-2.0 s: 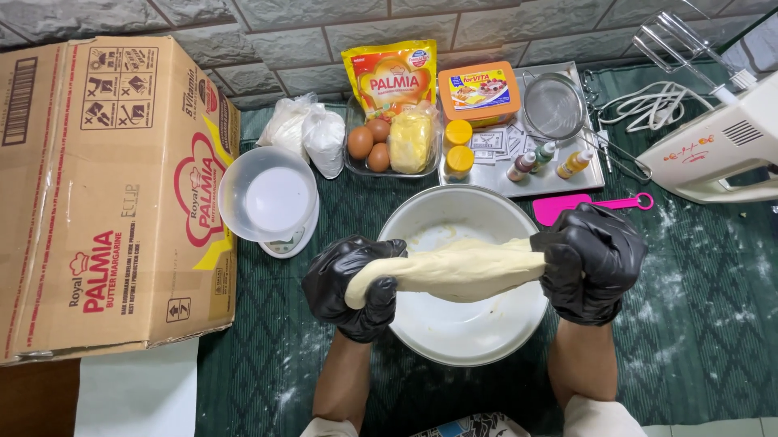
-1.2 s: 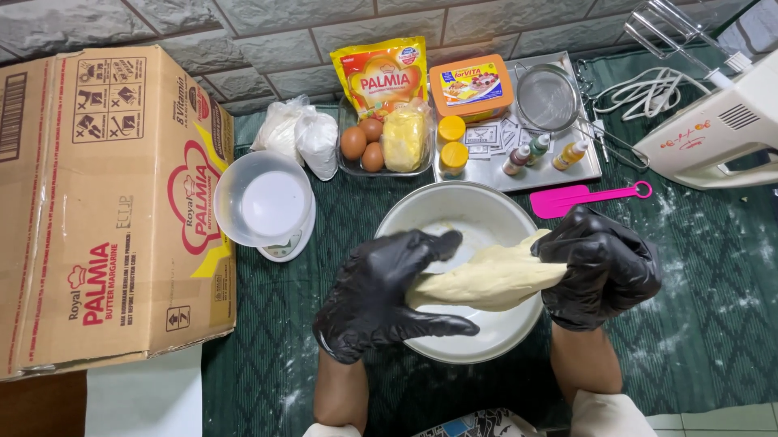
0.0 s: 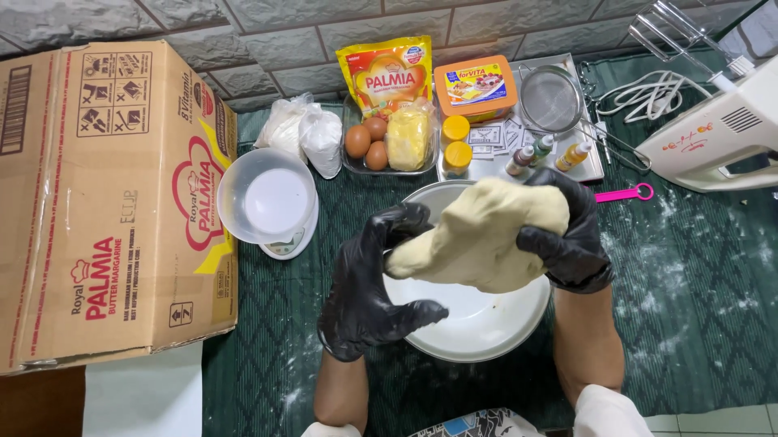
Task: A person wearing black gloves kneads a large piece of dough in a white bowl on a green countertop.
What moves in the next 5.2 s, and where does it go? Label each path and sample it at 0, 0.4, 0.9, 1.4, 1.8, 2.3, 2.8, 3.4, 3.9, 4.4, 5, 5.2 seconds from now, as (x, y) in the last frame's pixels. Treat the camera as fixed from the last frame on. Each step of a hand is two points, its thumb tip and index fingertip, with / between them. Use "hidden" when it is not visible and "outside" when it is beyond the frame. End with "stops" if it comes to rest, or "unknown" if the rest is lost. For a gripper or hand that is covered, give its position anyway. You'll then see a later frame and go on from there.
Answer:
pale yellow dough: (484, 237) (478, 259) (483, 263) (481, 278) (472, 247) (490, 240) (472, 251) (463, 246) (456, 258) (457, 256) (466, 267) (465, 256)
left hand: (456, 305)/(423, 208) (446, 249)/(434, 239) (446, 268)/(424, 244) (479, 295)/(474, 241) (439, 292)/(432, 250) (418, 273)/(417, 234) (458, 231)/(444, 218) (459, 270)/(432, 212) (427, 272)/(424, 252) (442, 274)/(420, 238) (436, 278)/(454, 239) (448, 271)/(449, 227)
right hand: (511, 235)/(515, 195) (508, 255)/(507, 242) (559, 232)/(551, 237) (503, 283)/(509, 269) (508, 267)/(494, 195) (547, 233)/(542, 215) (493, 239)/(496, 234) (508, 217)/(506, 228) (498, 259)/(458, 205) (519, 226)/(500, 235) (518, 275)/(486, 202) (489, 239)/(485, 212)

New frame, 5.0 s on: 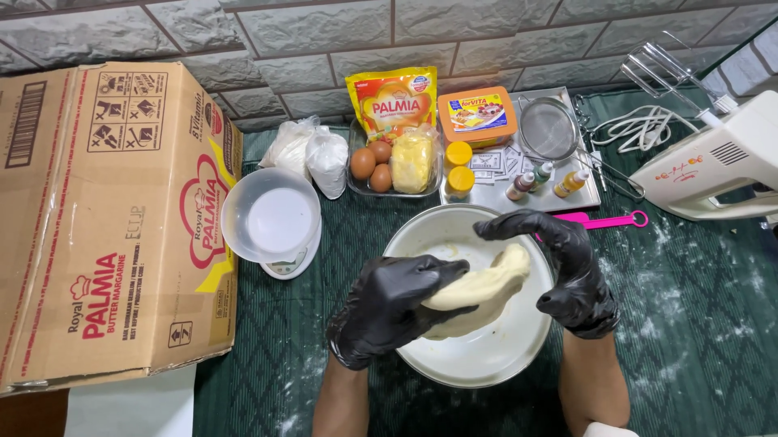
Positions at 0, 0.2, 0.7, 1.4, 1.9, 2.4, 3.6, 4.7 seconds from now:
pale yellow dough: (481, 293) (478, 281) (486, 277) (489, 294) (460, 285) (502, 283) (508, 285) (479, 286)
left hand: (452, 303)/(468, 264) (463, 296)/(463, 252) (469, 320)/(460, 258) (456, 321)/(467, 279) (442, 330)/(431, 276) (470, 324)/(446, 251) (493, 309)/(484, 265) (476, 332)/(456, 262)
right hand: (534, 301)/(498, 229) (502, 265)/(495, 238) (522, 262)/(524, 251) (529, 255)/(511, 261) (481, 226)/(454, 228) (578, 266)/(566, 274) (532, 282)/(522, 266) (521, 268)/(510, 279)

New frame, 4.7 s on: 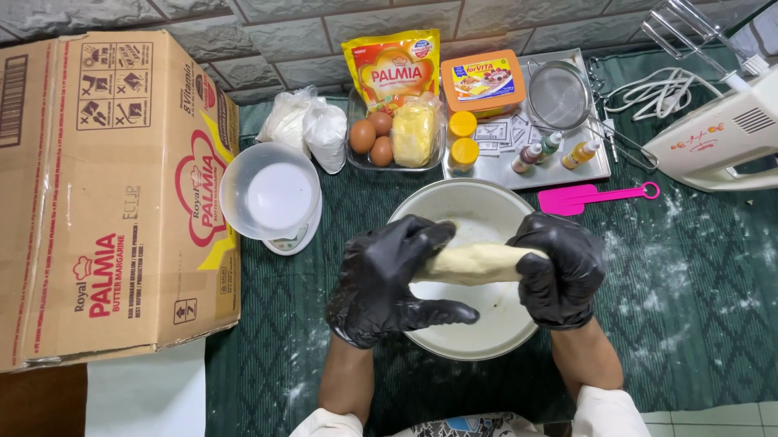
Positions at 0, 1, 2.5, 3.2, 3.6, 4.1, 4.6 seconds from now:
pale yellow dough: (477, 263) (459, 261) (472, 257) (489, 267) (484, 264) (468, 266) (486, 268)
left hand: (472, 310)/(453, 240) (435, 284)/(428, 250) (449, 279)/(451, 232) (460, 282)/(457, 258) (457, 273)/(465, 245) (451, 276)/(452, 251) (474, 289)/(471, 264)
right hand: (520, 245)/(509, 256) (487, 261)/(476, 242) (496, 263)/(495, 242) (514, 262)/(515, 236) (513, 253)/(507, 244) (482, 263)/(487, 255) (492, 275)/(497, 256)

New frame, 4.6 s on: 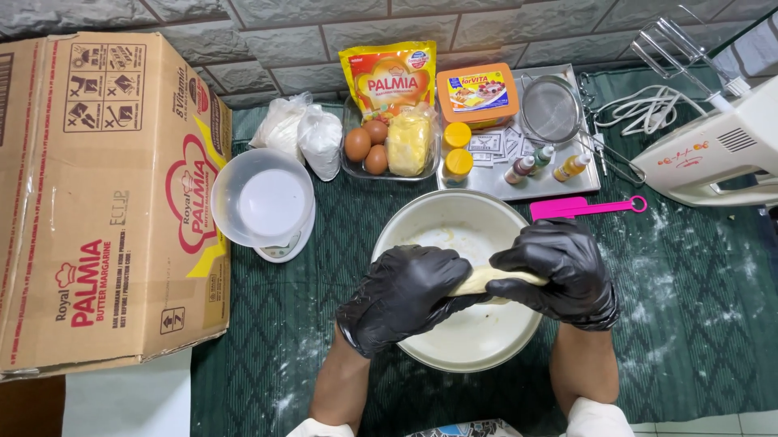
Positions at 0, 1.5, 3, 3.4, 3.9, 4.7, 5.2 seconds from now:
pale yellow dough: (484, 282) (466, 274) (467, 271) (484, 263) (490, 272) (466, 264) (452, 274)
left hand: (471, 302)/(468, 277) (447, 260)/(441, 261) (458, 292)/(445, 225) (463, 268)/(440, 252) (480, 307)/(452, 258) (447, 314)/(440, 273) (442, 310)/(416, 235)
right hand: (490, 290)/(496, 271) (481, 280)/(473, 257) (486, 260)/(494, 225) (525, 228)/(508, 218) (557, 244)/(536, 232) (465, 316)/(460, 214) (465, 286)/(466, 256)

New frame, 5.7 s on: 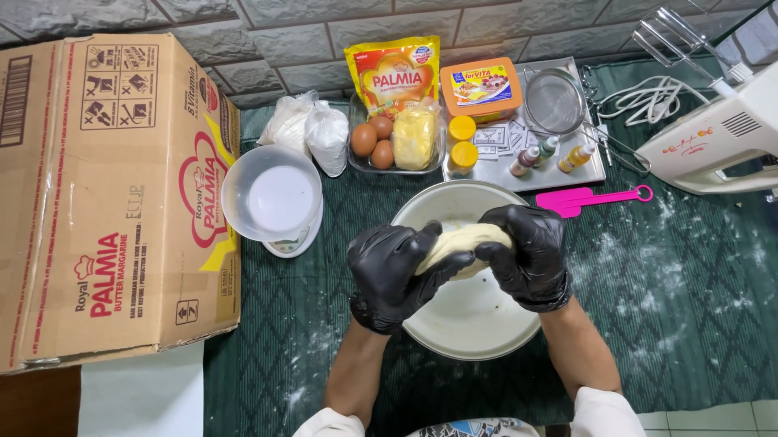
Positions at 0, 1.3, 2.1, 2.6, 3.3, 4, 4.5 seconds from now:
pale yellow dough: (463, 244) (454, 257) (447, 262) (488, 261) (504, 258) (496, 257) (479, 247)
left hand: (463, 257)/(442, 224) (442, 270)/(434, 228) (431, 283)/(433, 245) (468, 275)/(449, 229) (493, 271)/(465, 266) (501, 300)/(475, 257) (482, 271)/(472, 249)
right hand: (480, 241)/(481, 231) (458, 283)/(460, 254) (465, 276)/(456, 230) (512, 278)/(516, 239) (505, 284)/(496, 240) (499, 272)/(492, 245) (487, 281)/(461, 227)

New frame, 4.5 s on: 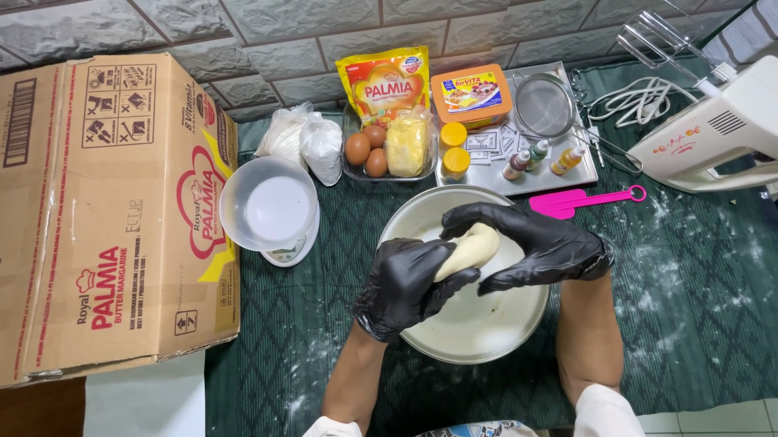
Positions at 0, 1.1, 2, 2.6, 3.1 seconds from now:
pale yellow dough: (468, 251) (468, 275) (455, 261) (469, 255) (475, 251)
left hand: (471, 275)/(461, 254) (463, 298)/(460, 253) (446, 283)/(429, 236) (448, 293)/(453, 264) (433, 269)/(436, 244)
right hand: (476, 285)/(450, 232) (487, 287)/(474, 269) (486, 252)/(473, 232) (476, 264)/(457, 214) (530, 241)/(514, 233)

